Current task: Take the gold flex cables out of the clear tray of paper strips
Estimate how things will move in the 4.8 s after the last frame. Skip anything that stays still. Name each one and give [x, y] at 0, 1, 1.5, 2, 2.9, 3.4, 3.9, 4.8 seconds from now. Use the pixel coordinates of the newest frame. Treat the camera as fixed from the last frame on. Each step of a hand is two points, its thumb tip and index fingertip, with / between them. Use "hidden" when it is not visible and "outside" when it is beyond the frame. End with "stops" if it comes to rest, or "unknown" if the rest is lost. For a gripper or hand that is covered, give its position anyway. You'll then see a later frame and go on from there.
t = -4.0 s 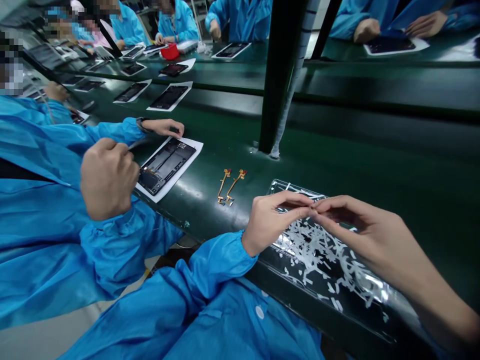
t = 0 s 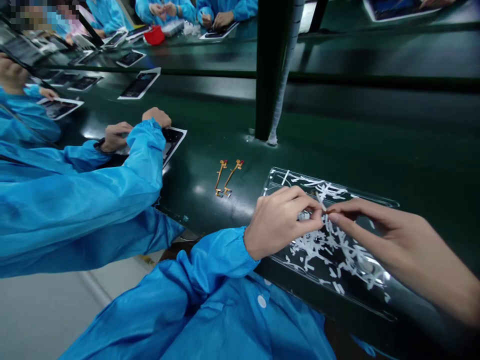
gold flex cable: [325, 213] [327, 208] [327, 205] [320, 197] [324, 188] [315, 197] [228, 184] [206, 174]
left hand: [318, 210]/[319, 210] [317, 210]/[300, 215] [333, 213]/[327, 210] [336, 205]/[320, 203] [324, 196]/[330, 195] [309, 197]/[312, 202] [216, 182]/[229, 182] unknown

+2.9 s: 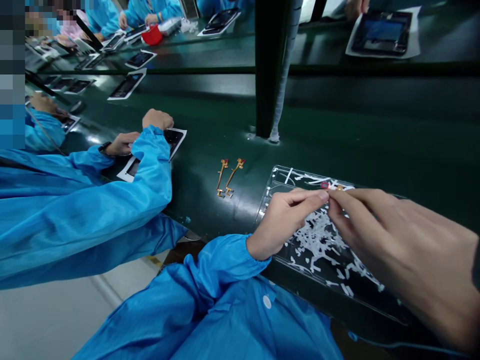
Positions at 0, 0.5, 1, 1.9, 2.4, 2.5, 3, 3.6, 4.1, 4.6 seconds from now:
gold flex cable: [330, 187] [320, 197] [230, 185] [207, 174] [207, 174] [207, 174] [207, 174] hidden hidden hidden
bunch of gold flex cables with white tabs: hidden hidden hidden hidden hidden hidden outside outside [358, 161] [353, 164]
left hand: [330, 196]/[336, 195] [314, 197]/[317, 202] [216, 184]/[230, 183] unknown

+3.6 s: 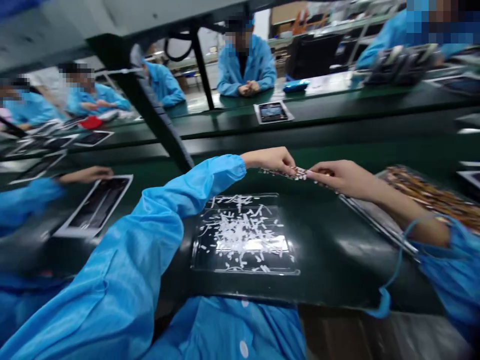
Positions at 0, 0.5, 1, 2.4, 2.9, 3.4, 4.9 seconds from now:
bunch of gold flex cables with white tabs: [299, 174] [244, 182] [241, 184] [234, 186] stops
left hand: [295, 175]/[291, 178] [239, 184]/[238, 186] [243, 189]/[244, 184] [231, 221]/[234, 222] [229, 220]/[234, 215] [232, 222]/[236, 225] [234, 225]/[237, 225]
right hand: [307, 175]/[309, 181] [253, 179]/[257, 179] [242, 181]/[247, 184] [240, 222]/[247, 220] [238, 223]/[246, 225] [236, 225]/[244, 227] [233, 226]/[244, 228]

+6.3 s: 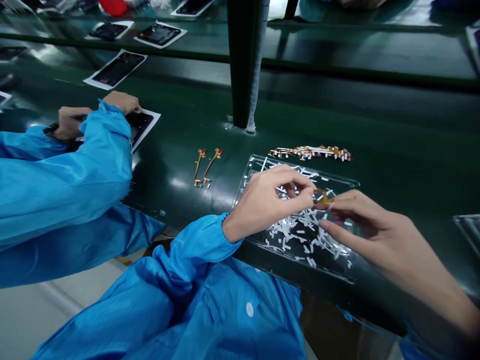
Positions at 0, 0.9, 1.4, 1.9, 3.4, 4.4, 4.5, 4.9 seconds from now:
gold flex cable: [323, 200] [325, 208] [333, 210] [341, 211] [315, 184] [309, 189] [294, 184] [178, 159]
left hand: [309, 190]/[314, 195] [320, 205]/[323, 205] [291, 200]/[298, 199] [336, 217]/[340, 210] [312, 189]/[311, 174] [290, 190]/[303, 157] [280, 188]/[290, 146] [197, 164]/[182, 127]

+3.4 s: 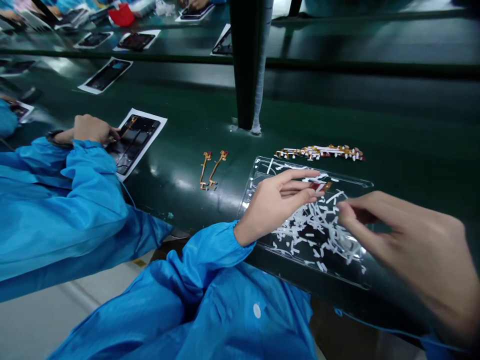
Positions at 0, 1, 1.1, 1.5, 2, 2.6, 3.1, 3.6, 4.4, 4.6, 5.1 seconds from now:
gold flex cable: [323, 187] [317, 193] [302, 188] [184, 166] [168, 170] [171, 168] hidden hidden hidden hidden hidden
gold flex cable: hidden hidden hidden hidden hidden hidden [334, 146] [344, 164] [326, 192] [321, 191] [315, 190]
left hand: [320, 192]/[319, 176] [297, 193]/[310, 159] [287, 191]/[296, 149] [202, 169]/[187, 133] [169, 182]/[166, 174] [267, 183]/[268, 185] [256, 182]/[258, 172] [314, 177]/[318, 174] [310, 197]/[314, 195] [317, 194]/[320, 190] [311, 193]/[313, 188]
right hand: [339, 208]/[342, 210] [328, 200]/[318, 190] [304, 193]/[296, 191] [194, 161]/[200, 167] [172, 150]/[180, 150] [333, 157]/[332, 158] [335, 148]/[333, 149] [350, 166]/[346, 167] [333, 196]/[330, 197] [327, 200]/[324, 199] [322, 197]/[319, 200]

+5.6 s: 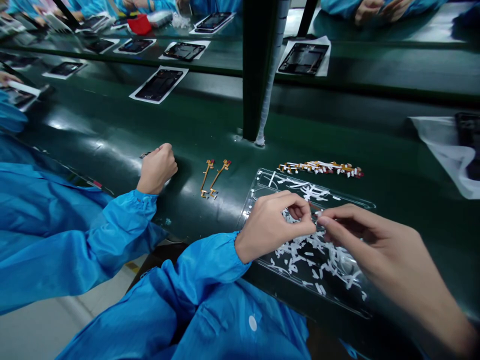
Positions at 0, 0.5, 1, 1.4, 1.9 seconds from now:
gold flex cable: [316, 218] [314, 228] [320, 216] [318, 217] [328, 223]
left hand: [306, 220]/[308, 219] [307, 208]/[315, 203] [314, 215]/[311, 216] [304, 214]/[309, 205] [300, 201]/[309, 192]
right hand: [323, 223]/[320, 224] [324, 220]/[318, 219] [324, 221]/[318, 224] [327, 223]/[321, 223] [332, 232]/[327, 227]

